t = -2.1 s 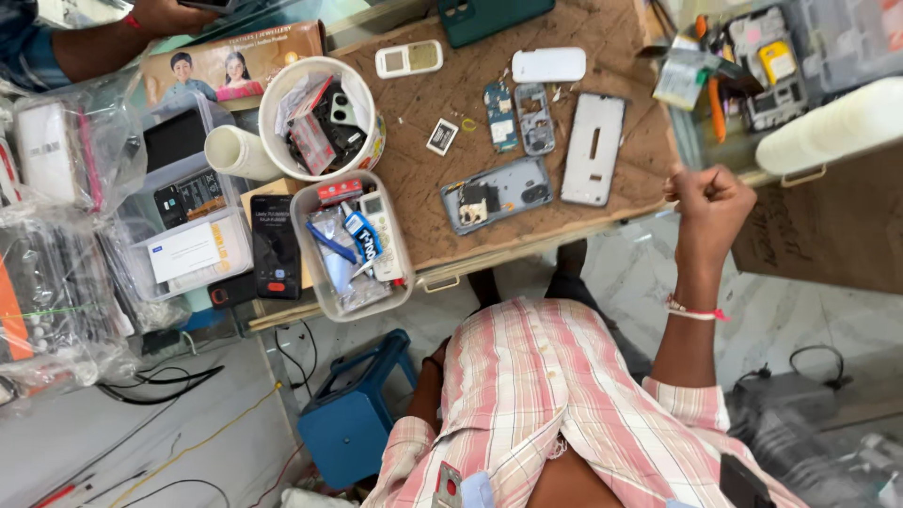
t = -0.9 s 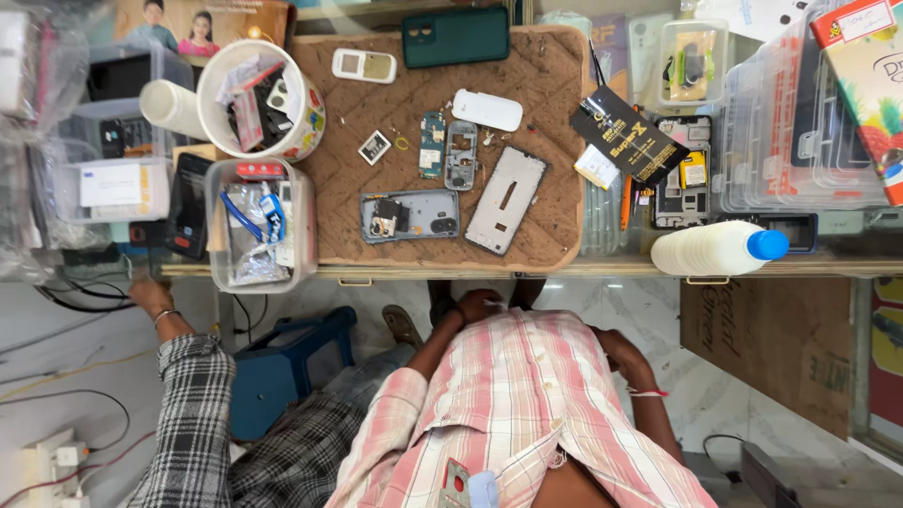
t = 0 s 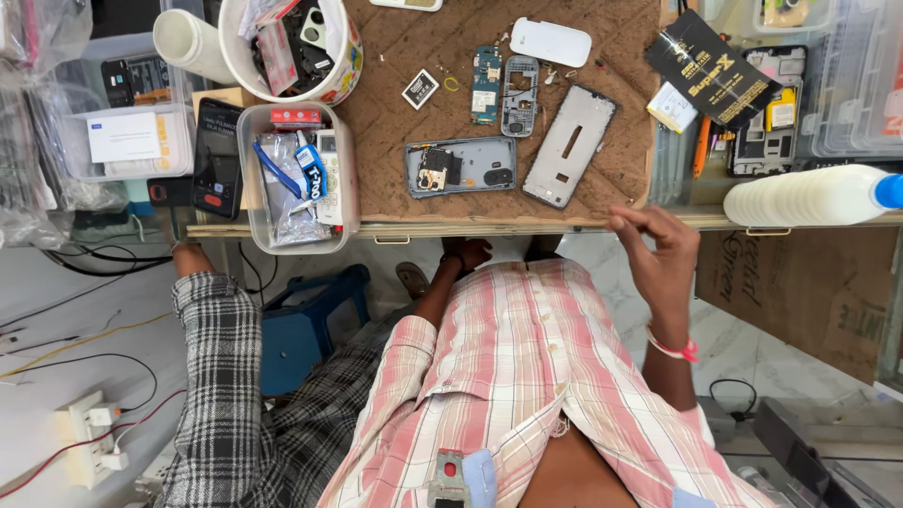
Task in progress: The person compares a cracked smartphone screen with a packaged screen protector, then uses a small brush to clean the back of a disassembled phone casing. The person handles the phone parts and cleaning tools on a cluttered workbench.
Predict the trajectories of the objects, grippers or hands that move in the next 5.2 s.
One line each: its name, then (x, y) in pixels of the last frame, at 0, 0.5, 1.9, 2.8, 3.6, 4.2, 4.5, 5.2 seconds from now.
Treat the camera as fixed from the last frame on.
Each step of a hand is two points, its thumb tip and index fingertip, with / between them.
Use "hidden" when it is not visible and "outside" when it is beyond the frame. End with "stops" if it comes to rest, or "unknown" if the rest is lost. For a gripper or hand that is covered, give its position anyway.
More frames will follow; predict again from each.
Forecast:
left hand: (515, 247)/(521, 233) (505, 265)/(511, 254) (543, 269)/(543, 264) (605, 273)/(602, 272) (591, 276)/(589, 275) (551, 263)/(546, 267) (538, 266)/(541, 260) (537, 273)/(541, 275)
right hand: (611, 221)/(612, 208) (593, 179)/(605, 169) (646, 183)/(652, 170) (670, 199)/(672, 187) (659, 197)/(661, 186) (604, 171)/(605, 160) (604, 168)/(607, 159) (623, 174)/(627, 163)

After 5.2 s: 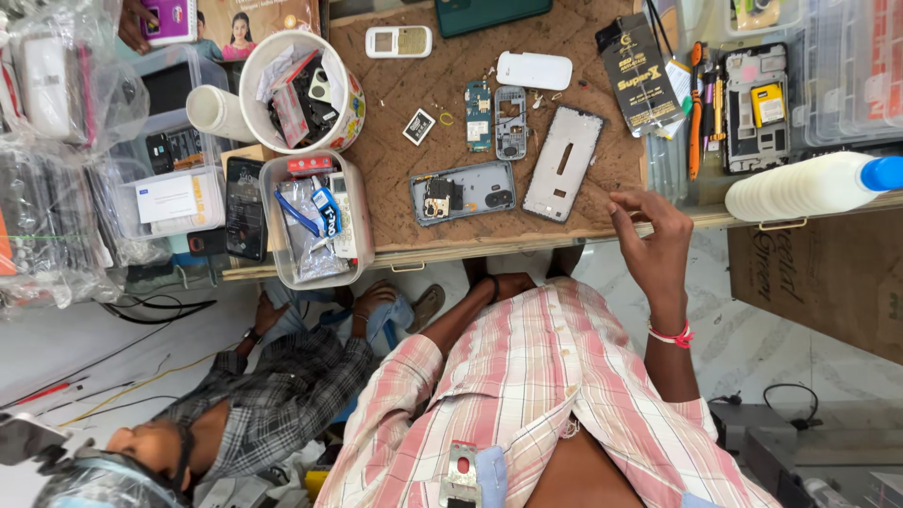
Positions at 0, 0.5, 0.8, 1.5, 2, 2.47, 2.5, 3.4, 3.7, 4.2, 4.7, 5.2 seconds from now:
grey phone frame with slot: (563, 164) (563, 164) (563, 164) (563, 164) (563, 164) (563, 163) (565, 162) (554, 183) (534, 203) (521, 227) (551, 278) (479, 269)
orange and black toothbrush: (696, 110) (696, 110) (696, 110) (696, 110) (696, 110) (696, 110) (696, 110) (696, 110) (696, 110) (696, 110) (696, 110) (675, 128)
black tweezers: (657, 28) (657, 28) (657, 28) (657, 28) (657, 28) (657, 28) (657, 28) (657, 28) (657, 28) (665, 7) (588, 125) (576, 176)
left hand: (549, 303)/(552, 304) (558, 293)/(556, 296) (554, 280)/(543, 269) (228, 271)/(200, 261) (224, 248)/(202, 239) (454, 241)/(449, 229) (469, 236)/(467, 224) (505, 148)/(571, 145) (473, 169)/(547, 157) (444, 194)/(525, 180) (452, 286)/(536, 239) (428, 241)/(492, 216)
right hand: (613, 205)/(615, 194) (617, 205)/(619, 197) (616, 199)/(618, 189) (559, 223)/(562, 215) (557, 218)/(556, 211) (561, 192)/(580, 205) (557, 191)/(578, 205) (570, 226)/(568, 219) (668, 77)/(672, 82) (670, 7)/outside (603, 137)/(608, 132) (657, 158)/(674, 139)

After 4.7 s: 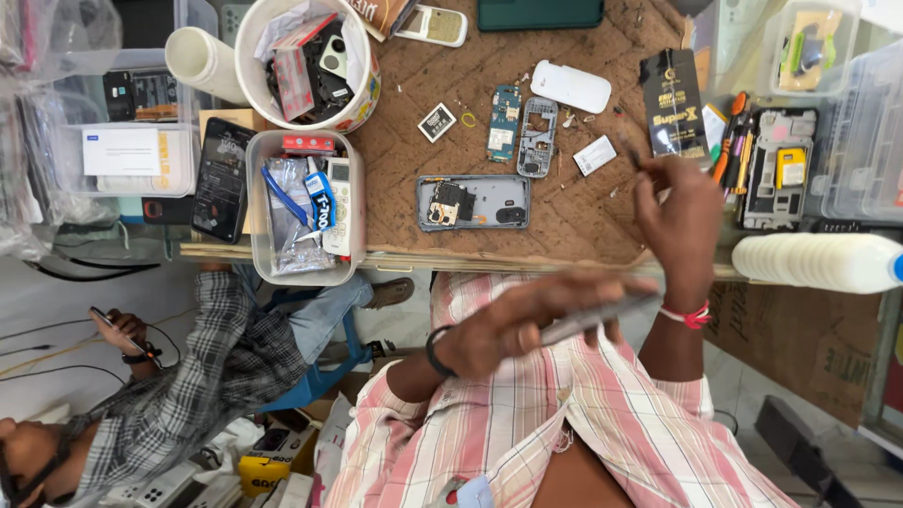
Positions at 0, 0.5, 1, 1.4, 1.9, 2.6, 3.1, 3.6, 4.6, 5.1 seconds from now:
grey phone frame with slot: (593, 316) (498, 286) (514, 274) (514, 279) (515, 284) (512, 292) (516, 288) (515, 282) stops
orange and black toothbrush: (729, 137) (709, 172) (676, 225) (575, 279) (579, 288) (602, 302) (608, 304) (644, 310) (637, 294) (625, 303)
black tweezers: (635, 159) (624, 207) stops
left hand: (529, 331)/(615, 289) (469, 260)/(533, 241) (488, 245)/(537, 229) (498, 259)/(543, 270) (499, 270)/(541, 278) (490, 271)/(544, 279) (501, 271)/(552, 266) (483, 278)/(547, 265) (484, 284)/(539, 263) (496, 279)/(556, 262)
right hand: (646, 173)/(651, 169) (686, 200)/(707, 184) (670, 255)/(669, 251) (601, 290)/(583, 262) (602, 298)/(587, 269) (622, 295)/(616, 277) (624, 293)/(614, 272) (657, 299)/(655, 282) (658, 289)/(653, 270) (636, 291)/(630, 268)

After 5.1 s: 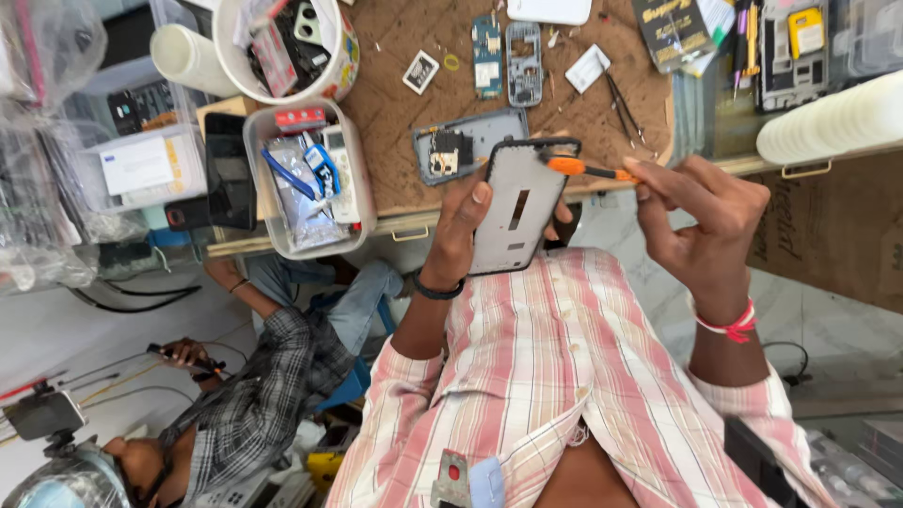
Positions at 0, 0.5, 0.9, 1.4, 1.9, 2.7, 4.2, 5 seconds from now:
grey phone frame with slot: (519, 206) (520, 198) (522, 187) (521, 173) (515, 166) (472, 141) (460, 130) (453, 132)
orange and black toothbrush: (615, 174) (663, 156) (607, 163) (591, 134) (593, 137) (562, 195) (541, 246) (533, 248)
left hand: (482, 186)/(548, 167) (474, 172)/(544, 163) (473, 165)/(541, 151) (470, 157)/(538, 127) (481, 155)/(490, 121) (436, 164)/(470, 115) (391, 131)/(450, 88) (395, 140)/(454, 83)
right hand: (640, 182)/(627, 155) (680, 164)/(677, 143) (666, 166)/(656, 162) (640, 158)/(630, 130) (618, 164)/(616, 135) (575, 202)/(574, 169) (567, 259)/(553, 237) (546, 257)/(532, 220)

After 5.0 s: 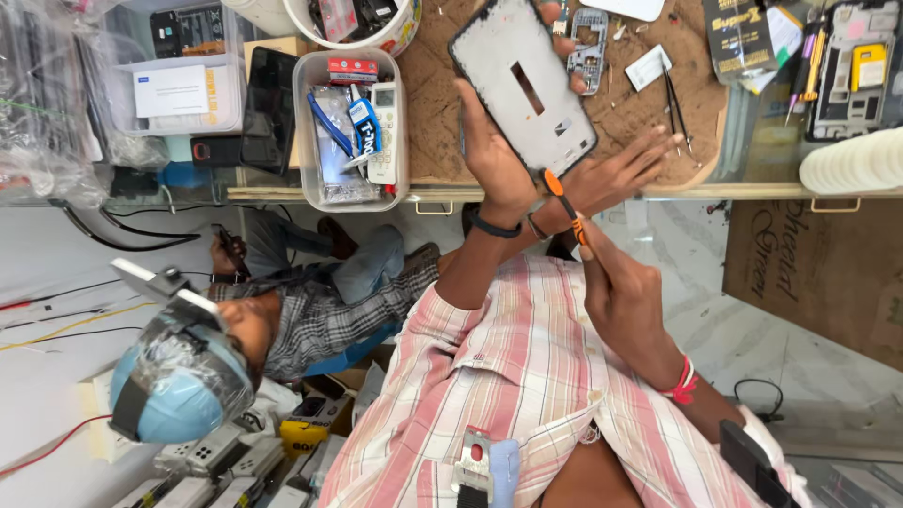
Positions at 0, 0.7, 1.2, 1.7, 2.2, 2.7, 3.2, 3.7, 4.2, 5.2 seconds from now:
grey phone frame with slot: (525, 87) (564, 86) (575, 94) (605, 99) (603, 105) (610, 100) (609, 93) (556, 63) (529, 39) (511, 61)
orange and black toothbrush: (576, 226) (581, 196) (575, 173) (575, 110) (641, 89) (614, 97) (598, 118) (575, 199) (585, 197) (718, 101)
left hand: (462, 87)/(537, 35) (505, 73)/(588, 30) (516, 72)/(605, 43) (541, 74)/(617, 39) (545, 70)/(620, 31) (551, 70)/(614, 32) (540, 64)/(602, 16) (492, 35)/outside (444, 19)/outside (414, 38)/(514, 2)
right hand: (587, 237)/(581, 196) (587, 222)/(588, 178) (579, 211)/(584, 162) (583, 170)/(589, 112) (626, 143)/(644, 85) (623, 144)/(637, 87) (602, 166)/(612, 120) (583, 212)/(583, 164) (613, 226)/(604, 198) (707, 136)/(712, 122)

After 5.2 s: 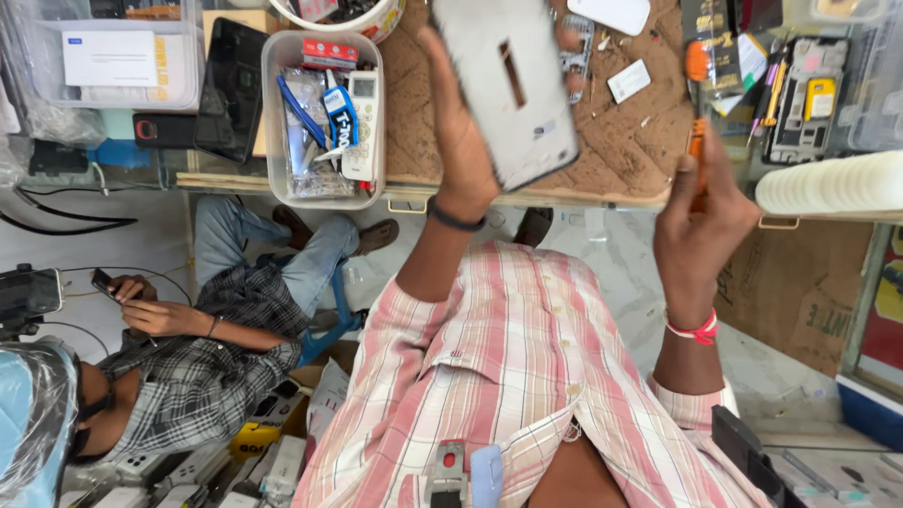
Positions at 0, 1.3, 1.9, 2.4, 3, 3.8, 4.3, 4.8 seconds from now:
grey phone frame with slot: (508, 78) (414, 106) (485, 146) (535, 169) (546, 176) (544, 181) (510, 175) (298, 295)
orange and black toothbrush: (698, 130) (579, 187) (658, 129) stops
left hand: (407, 45)/(515, 17) (329, 91)/(426, 47) (384, 142)/(510, 88) (469, 187)/(517, 105) (486, 184)/(527, 108) (486, 179)/(527, 118) (445, 179)/(498, 117) (241, 292)/(276, 255)
right hand: (685, 162)/(690, 148) (582, 203)/(587, 179) (628, 156)/(634, 141) (580, 187)/(591, 194) (585, 203)/(593, 202) (580, 210)/(587, 207) (563, 231)/(564, 217) (738, 139)/(725, 136)

